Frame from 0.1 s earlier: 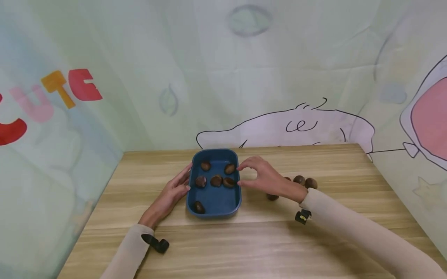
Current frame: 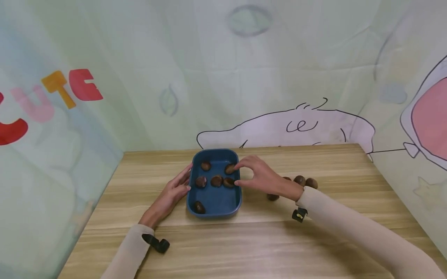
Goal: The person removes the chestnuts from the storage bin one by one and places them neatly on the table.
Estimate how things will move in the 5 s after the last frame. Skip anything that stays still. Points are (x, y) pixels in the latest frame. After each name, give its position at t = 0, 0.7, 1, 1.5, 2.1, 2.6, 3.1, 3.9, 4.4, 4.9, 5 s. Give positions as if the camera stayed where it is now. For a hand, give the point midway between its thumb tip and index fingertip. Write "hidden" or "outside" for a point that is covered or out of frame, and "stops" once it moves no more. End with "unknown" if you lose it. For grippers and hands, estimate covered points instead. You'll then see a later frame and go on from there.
brown chestnut: (217, 181) (217, 181) (217, 181) (217, 181) (216, 178) (223, 180) (235, 186) (256, 189) (277, 188) (287, 189) (288, 190)
right hand: (226, 176) (213, 182) (211, 182) (210, 182) (207, 181) (214, 183) (226, 188) (247, 190) (268, 189) (278, 191) (279, 192)

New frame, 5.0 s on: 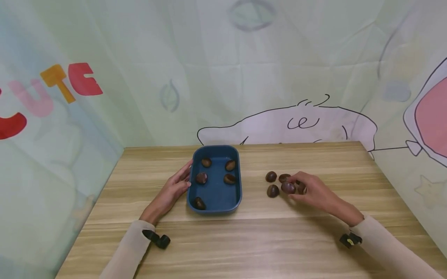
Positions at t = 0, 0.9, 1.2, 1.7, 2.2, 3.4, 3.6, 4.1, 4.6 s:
brown chestnut: (202, 178) (202, 178) (202, 178) (202, 178) (202, 178) (202, 178) (202, 178) (201, 178) (209, 170)
right hand: (279, 189) (279, 190) (273, 187) (248, 182) (223, 178) (198, 177) (196, 177) (193, 179) (201, 172)

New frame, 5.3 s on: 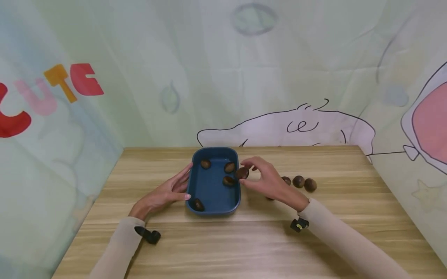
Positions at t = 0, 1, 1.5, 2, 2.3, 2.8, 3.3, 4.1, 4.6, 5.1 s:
brown chestnut: (242, 173) (292, 180) (302, 186) (308, 192) (305, 193) (298, 191) stops
right hand: (233, 172) (281, 179) (293, 186) (297, 192) (295, 193) (292, 191) (278, 184) (230, 172) (219, 176) (217, 178)

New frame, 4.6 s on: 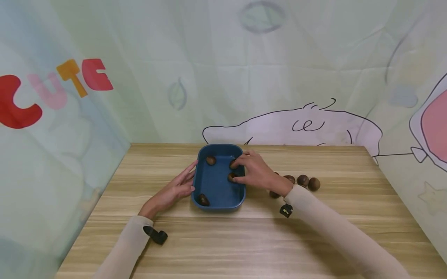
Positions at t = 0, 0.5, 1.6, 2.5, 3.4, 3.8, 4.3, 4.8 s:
brown chestnut: (233, 177) (232, 177) (232, 170) (274, 178) (312, 189) (314, 192) (315, 196) (316, 196)
right hand: (224, 173) (221, 175) (222, 172) (268, 179) (302, 189) (305, 192) (306, 195) (307, 195)

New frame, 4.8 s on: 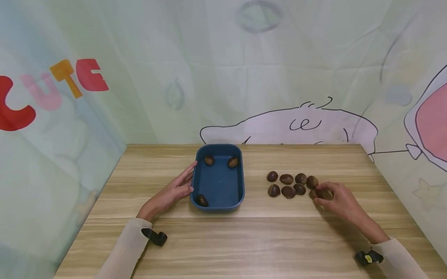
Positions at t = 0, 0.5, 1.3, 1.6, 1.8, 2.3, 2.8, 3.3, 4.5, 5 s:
brown chestnut: (203, 200) (203, 200) (203, 200) (203, 200) (203, 200) (203, 200) (203, 200) (203, 200) (201, 197) (221, 189)
right hand: (305, 194) (305, 184) (271, 165) (257, 164) (249, 163) (231, 169) (215, 184) (202, 196) (193, 197) (211, 189)

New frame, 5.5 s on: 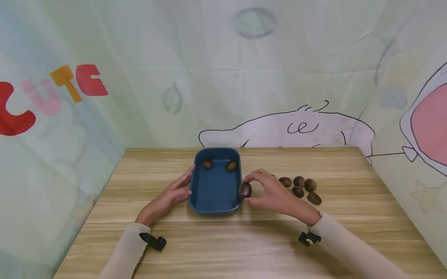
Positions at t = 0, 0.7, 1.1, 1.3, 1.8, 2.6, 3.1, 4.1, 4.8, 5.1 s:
brown chestnut: (245, 190) (273, 202) (275, 207) stops
right hand: (236, 190) (263, 201) (264, 208) (265, 207) (264, 207) (258, 186) (240, 172) (222, 164) (222, 172) (220, 172)

